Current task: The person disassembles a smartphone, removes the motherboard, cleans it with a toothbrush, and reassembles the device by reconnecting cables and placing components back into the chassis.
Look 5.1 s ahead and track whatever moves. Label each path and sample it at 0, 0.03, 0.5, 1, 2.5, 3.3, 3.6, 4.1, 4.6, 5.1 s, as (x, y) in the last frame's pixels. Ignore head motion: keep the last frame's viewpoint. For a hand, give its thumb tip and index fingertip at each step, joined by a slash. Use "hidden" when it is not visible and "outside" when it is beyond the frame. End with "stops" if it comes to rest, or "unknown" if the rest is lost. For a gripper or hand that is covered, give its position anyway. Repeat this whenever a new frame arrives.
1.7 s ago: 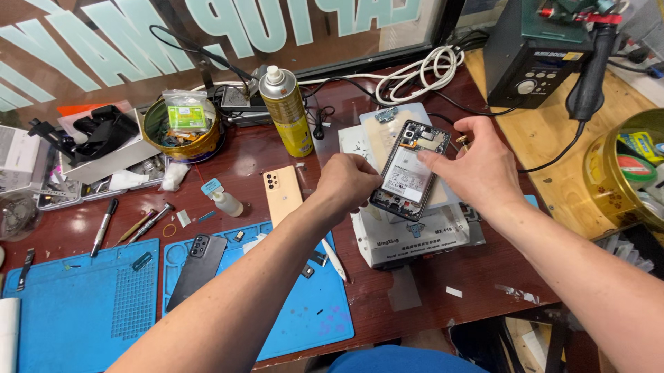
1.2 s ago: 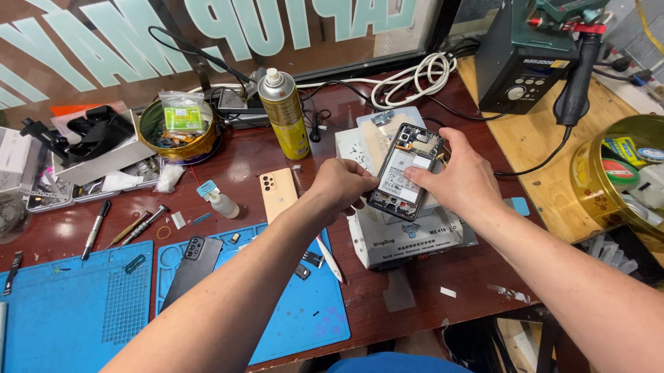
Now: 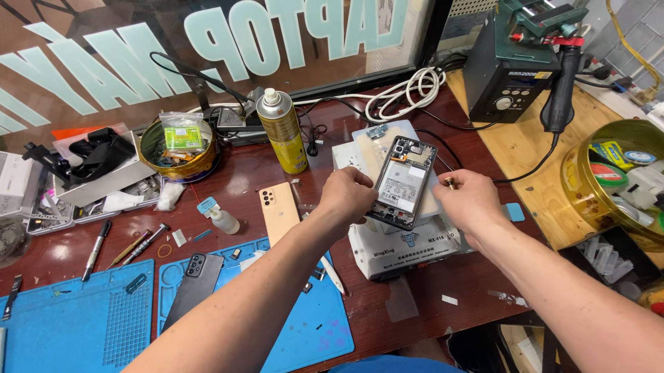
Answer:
brass precision screwdriver: (449, 180) (450, 181) (455, 182) (455, 181) (423, 158) (407, 149) (407, 150) (421, 123) (420, 124) (432, 131)
left hand: (375, 194)/(372, 189) (375, 194)/(373, 189) (378, 192)/(372, 198) (381, 193)/(383, 198) (379, 205)/(374, 192) (380, 206)/(374, 192) (379, 207)/(373, 194) (380, 205)/(375, 192) (380, 206)/(375, 193) (380, 203)/(376, 202)
right hand: (434, 186)/(436, 183) (434, 187)/(436, 184) (438, 190)/(442, 191) (441, 189)/(443, 192) (418, 164)/(414, 144) (413, 154)/(400, 141) (411, 156)/(401, 146) (404, 143)/(411, 139) (407, 152)/(409, 140) (415, 142)/(419, 141)

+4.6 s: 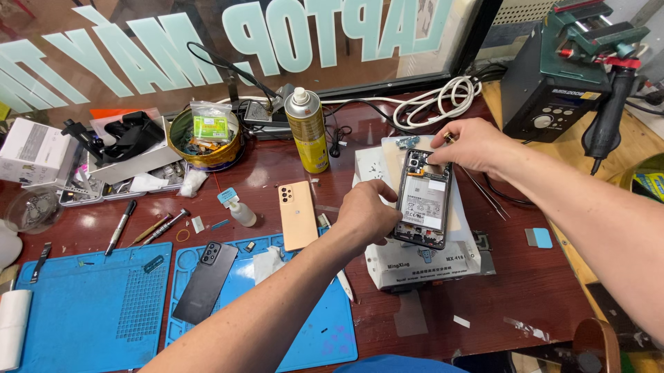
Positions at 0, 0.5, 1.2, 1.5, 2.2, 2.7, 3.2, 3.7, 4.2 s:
opened smartphone chassis: (424, 199) (424, 198) (413, 199) (416, 199) (416, 175) stops
small blue-green circuit board: (408, 142) (408, 142) (400, 143) (399, 145) (375, 151) (398, 188) (418, 202) (436, 201) (453, 198)
brass precision screwdriver: (449, 137) (461, 145) hidden hidden hidden (469, 161) (477, 183) (476, 182) (486, 178)
left hand: (398, 218)/(394, 204) (398, 215)/(394, 213) (385, 148)/(393, 134) (391, 148)/(389, 140) (374, 164)/(369, 159) (392, 195)/(387, 192) (413, 211)/(408, 202) (424, 204)/(422, 197) (433, 199)/(431, 193)
right hand: (432, 164)/(435, 152) (441, 154)/(445, 154) (401, 216)/(444, 169) (386, 210)/(440, 149) (404, 186)/(453, 132) (433, 167)/(455, 156) (451, 192)/(447, 190) (453, 191)/(445, 193) (467, 189)/(460, 190)

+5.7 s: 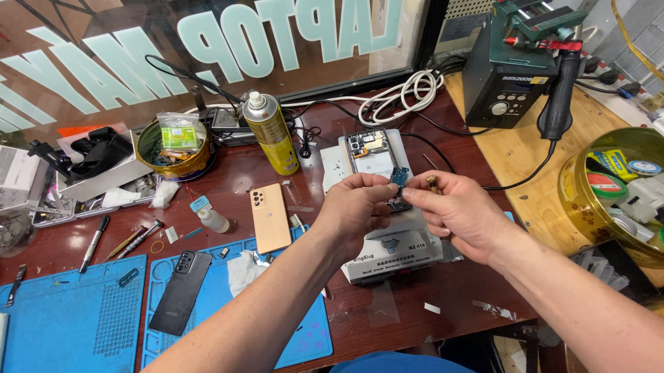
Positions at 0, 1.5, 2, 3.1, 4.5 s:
small blue-green circuit board: (399, 177) (379, 196) (380, 191) (382, 210) hidden
black motherboard cover with graphite sheet: (451, 250) (451, 250) (452, 239) (470, 156) (281, 156)
left hand: (392, 187)/(385, 186) (375, 205)/(370, 189) (375, 197)/(372, 184) (376, 209)/(378, 204) (273, 158)/(284, 157)
right hand: (411, 192)/(407, 190) (437, 222)/(438, 209) (452, 234)/(462, 217) (476, 163)/(491, 161) (321, 129)/(322, 130)

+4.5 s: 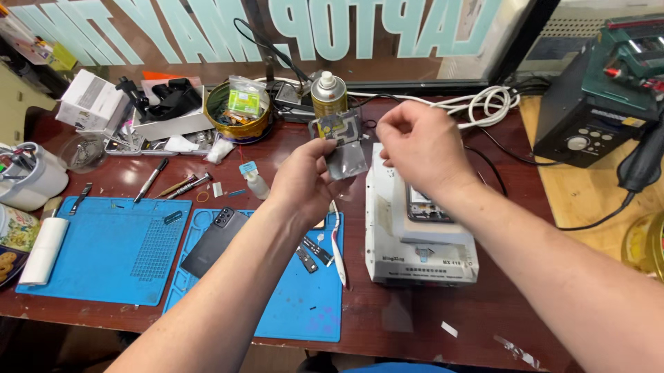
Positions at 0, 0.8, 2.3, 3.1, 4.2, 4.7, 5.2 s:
black motherboard cover with graphite sheet: (340, 144) (290, 143) (269, 143) (280, 142) (282, 141) (292, 135) (286, 141)
white and pink toothbrush: (336, 245) (359, 221) (267, 126) (304, 89) (368, 83) (366, 86) (316, 72)
left hand: (328, 144)/(338, 145) (277, 135)/(288, 136) (255, 130)/(269, 130) (262, 133)/(272, 132) (262, 131)/(271, 127) (272, 124)/(279, 120) (267, 131)/(272, 128)
right hand: (382, 126)/(383, 128) (358, 209)/(374, 183) (287, 137)/(260, 106) (314, 92)/(297, 66) (345, 85)/(339, 67) (343, 88)/(332, 72) (313, 83)/(295, 60)

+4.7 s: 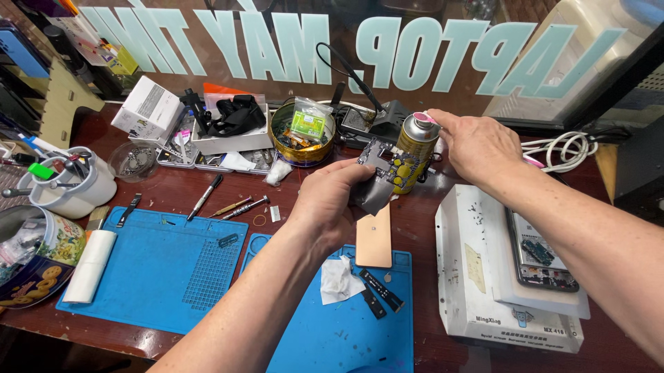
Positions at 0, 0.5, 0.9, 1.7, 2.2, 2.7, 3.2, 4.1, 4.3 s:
small blue-green circuit board: (537, 251) (537, 251) (537, 251) (537, 251) (537, 251) (537, 251) (537, 251) (561, 291) (566, 294)
black motherboard cover with graphite sheet: (379, 177) (370, 182) (366, 188) (351, 184) (369, 253) (367, 250) stops
white and pink toothbrush: (477, 138) (437, 122) (407, 169) (430, 219) (414, 266) (419, 252) stops
left hand: (368, 167)/(372, 162) (361, 174)/(363, 169) (358, 176)/(359, 172) (339, 185)/(338, 182) (357, 246)/(355, 241) (363, 239)/(358, 222) (515, 260)/(518, 240) (547, 297)/(536, 284) (550, 299)/(541, 286)
right hand: (439, 133)/(425, 114) (420, 129)/(400, 103) (407, 165)/(391, 144) (415, 210)/(409, 193) (415, 257)/(416, 243) (425, 228)/(424, 219) (591, 278)/(582, 266) (577, 302)/(586, 281) (578, 302)/(594, 283)

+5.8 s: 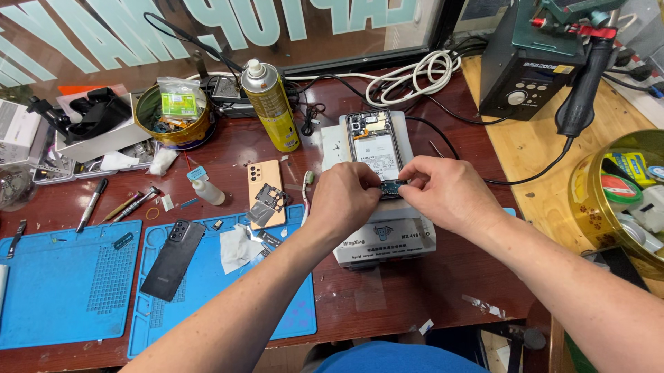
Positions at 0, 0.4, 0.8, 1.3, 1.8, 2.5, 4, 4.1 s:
left hand: (375, 190)/(376, 185) (373, 189)/(376, 185) (367, 186)/(364, 187) (373, 188)/(375, 187) (373, 187)/(379, 183) (374, 188)/(377, 187) (385, 197)/(390, 181) (383, 197)/(386, 181)
right hand: (405, 189)/(404, 180) (406, 191)/(404, 181) (405, 182)/(408, 175) (404, 179)/(407, 176) (404, 176)/(406, 176) stops

